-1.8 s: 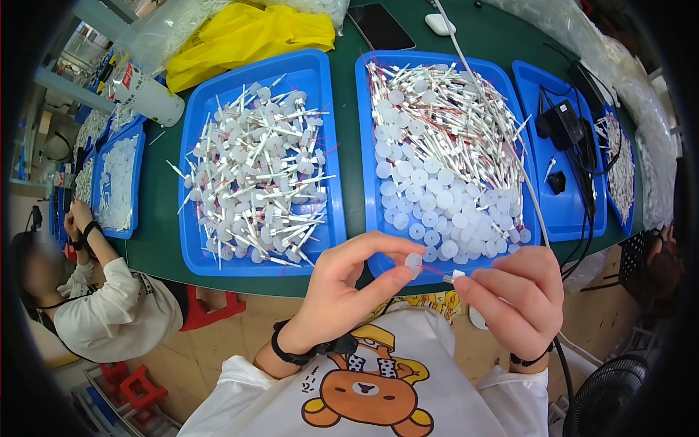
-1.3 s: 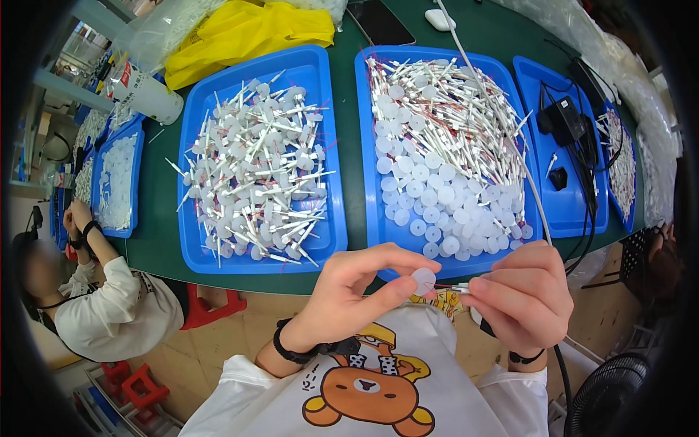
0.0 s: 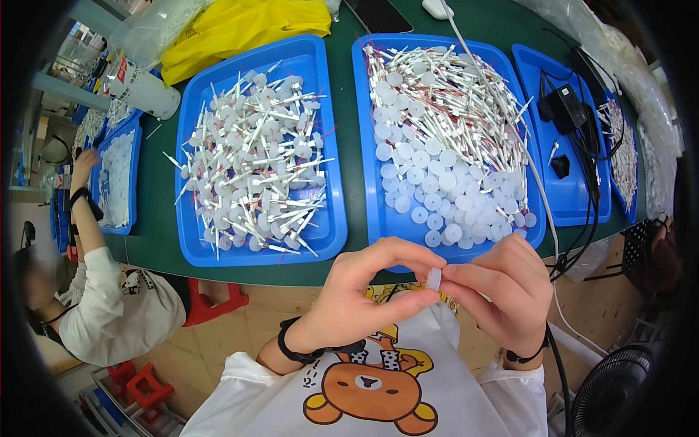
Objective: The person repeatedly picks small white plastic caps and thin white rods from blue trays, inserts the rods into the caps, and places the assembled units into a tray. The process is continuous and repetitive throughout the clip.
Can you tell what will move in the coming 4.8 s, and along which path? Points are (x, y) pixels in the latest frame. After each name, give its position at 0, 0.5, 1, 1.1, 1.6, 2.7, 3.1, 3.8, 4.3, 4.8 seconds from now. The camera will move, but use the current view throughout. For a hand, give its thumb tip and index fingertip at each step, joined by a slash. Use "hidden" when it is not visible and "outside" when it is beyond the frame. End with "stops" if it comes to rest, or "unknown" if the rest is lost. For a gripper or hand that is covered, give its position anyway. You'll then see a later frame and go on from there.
white plastic cap: (434, 280) (427, 286) (427, 292) (428, 294) (426, 308) (443, 314) (439, 311) (214, 188) hidden hidden
thin white rod with red wires: hidden (445, 287) (437, 291) (438, 293) hidden hidden hidden (230, 180) hidden hidden
left hand: (426, 301)/(434, 262) (427, 310)/(432, 268) (427, 315)/(427, 276) (427, 318)/(428, 279) (429, 316)/(434, 288) (434, 325)/(448, 299) (430, 322)/(440, 295) (225, 203)/(188, 179) (379, 241)/(391, 210) (431, 244)/(433, 231)
right hand: (438, 291)/(451, 269) (450, 299)/(455, 275) (456, 311)/(451, 282) (457, 315)/(450, 285) (440, 312)/(438, 297) (438, 322)/(442, 301) (430, 318)/(440, 294) (462, 273)/(466, 251) (495, 244)/(497, 232) (525, 221)/(529, 211)

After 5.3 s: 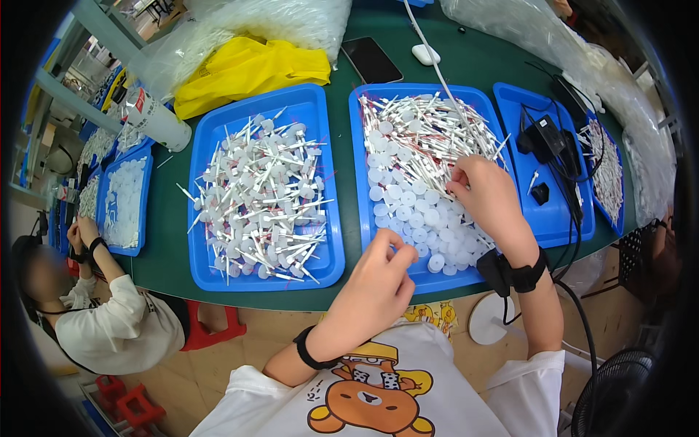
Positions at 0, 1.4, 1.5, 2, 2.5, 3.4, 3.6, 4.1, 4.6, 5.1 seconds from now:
white plastic cap: hidden (394, 277) (395, 278) (387, 276) (393, 276) (407, 306) (406, 305) (312, 247) hidden hidden
thin white rod with red wires: hidden (447, 271) (446, 272) (437, 284) (436, 292) (421, 309) (418, 306) (328, 230) hidden hidden
left hand: (406, 274)/(414, 261) (381, 285)/(393, 259) (383, 289)/(393, 260) (380, 290)/(386, 260) (389, 288)/(390, 259) (401, 318)/(401, 302) (404, 324)/(400, 301) (315, 259)/(299, 242) (400, 257)/(406, 238) (402, 254)/(406, 239)
right hand: (454, 186)/(460, 182) (462, 278)/(460, 262) (462, 279)/(462, 263) (460, 306)/(452, 279) (453, 314)/(448, 298) (430, 313)/(434, 298) (424, 314)/(426, 302) (458, 268)/(461, 240) (477, 228)/(481, 221) (463, 201)/(460, 200)

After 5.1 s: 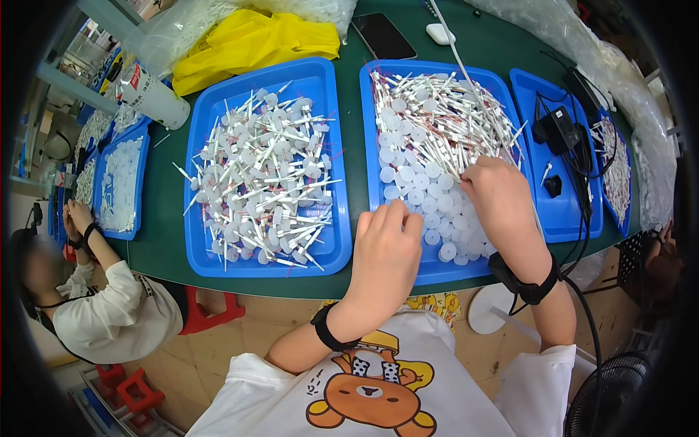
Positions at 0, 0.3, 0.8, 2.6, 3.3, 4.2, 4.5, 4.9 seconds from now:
white plastic cap: hidden (414, 232) (422, 263) (421, 282) (424, 304) hidden hidden hidden
thin white rod with red wires: hidden hidden (496, 218) (439, 284) (436, 300) hidden hidden hidden
left hand: (411, 240)/(416, 224) (411, 246)/(407, 228) (421, 283)/(418, 249) (423, 302)/(427, 269) (419, 325)/(428, 292) (251, 197)/(228, 174) (269, 255)/(222, 233) (294, 268)/(270, 267)
right hand: (476, 188)/(474, 186) (487, 187)/(487, 182) (495, 229)/(505, 212) (444, 294)/(456, 275) (442, 298)/(437, 316) (462, 278)/(463, 256) (415, 307)/(411, 287) (287, 276)/(269, 257)

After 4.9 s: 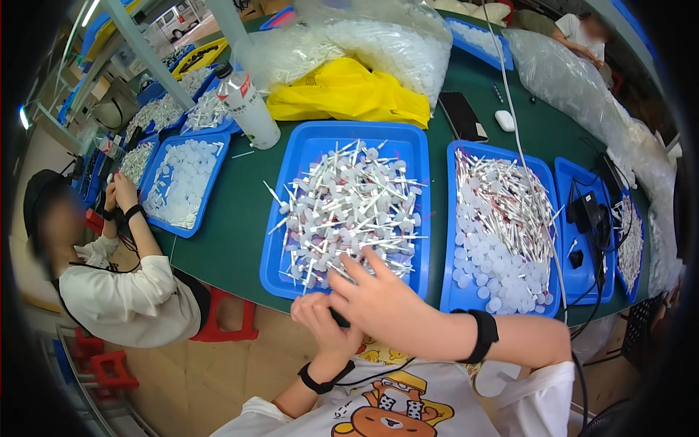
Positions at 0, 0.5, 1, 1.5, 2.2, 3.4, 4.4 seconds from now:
pile of assembled caps and rods: (349, 213) (344, 201) (342, 185) stops
left hand: (355, 305)/(334, 301) (357, 304)/(351, 295) (355, 303)/(348, 293) (352, 297)/(349, 290) (454, 286)/(460, 273) (489, 242)/(491, 230) (466, 217)/(484, 212)
right hand: (356, 310)/(343, 291) (356, 269)/(335, 245) (349, 234)/(328, 205) (391, 269)/(381, 248) (504, 329)/(508, 324) (519, 228)/(522, 220) (516, 226)/(525, 211)

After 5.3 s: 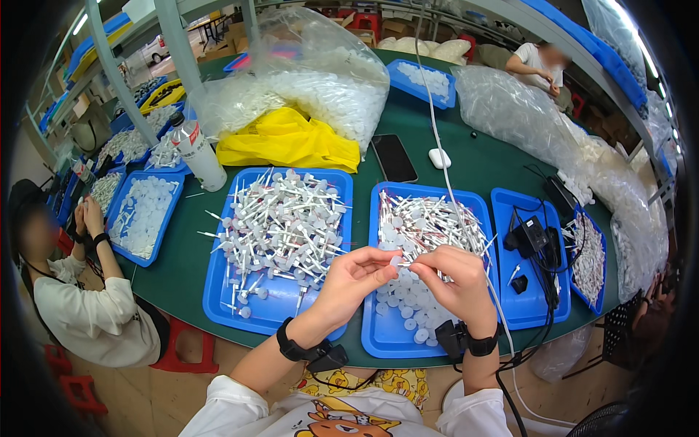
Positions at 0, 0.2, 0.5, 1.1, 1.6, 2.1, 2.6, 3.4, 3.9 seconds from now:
white plastic cap: (395, 262) (395, 264) (396, 273) (327, 287) (273, 294) stops
thin white rod with red wires: (407, 263) (406, 265) (407, 273) (338, 294) (281, 306) stops
thin white rod with red wires: hidden hidden hidden hidden hidden hidden (437, 247) (410, 260) (407, 261)
left hand: (393, 269)/(398, 255) (394, 275)/(397, 258) (397, 285)/(398, 266) (299, 284)/(285, 259) (380, 295)/(389, 283) (373, 298)/(387, 284) (375, 267)/(386, 257) (363, 259)/(365, 267) (365, 263)/(369, 269)
right hand: (411, 268)/(418, 265) (410, 271)/(417, 270) (410, 270)/(409, 278) (436, 236)/(429, 238) (408, 271)/(409, 267) (407, 274)/(409, 266) (425, 251)/(430, 245) (420, 266)/(420, 254) (418, 271)/(419, 260)

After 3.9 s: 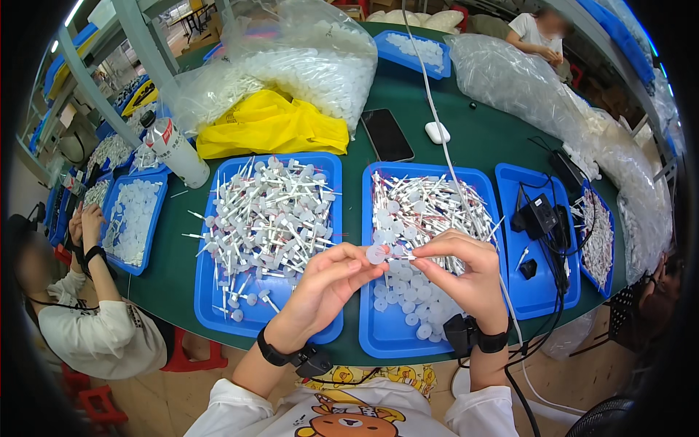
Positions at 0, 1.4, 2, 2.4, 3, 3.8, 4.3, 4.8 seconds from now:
white plastic cap: (376, 255) (374, 262) (373, 261) (374, 261) (386, 269) (389, 279) (311, 277) hidden
thin white rod with red wires: (404, 255) (399, 260) (401, 259) (402, 258) (397, 269) (396, 281) (332, 270) hidden
left hand: (356, 259)/(362, 265) (364, 261)/(368, 264) (369, 268)/(369, 248) (367, 269)/(375, 245) (380, 281)/(384, 253) (385, 292)/(388, 268) (313, 291)/(302, 265) (379, 309)/(383, 287)
right hand: (417, 265)/(417, 253) (418, 268)/(413, 259) (418, 270)/(413, 260) (419, 269)/(416, 258) (409, 277)/(406, 265) (401, 283)/(398, 284) (425, 237)/(418, 234) (422, 262)/(416, 248)

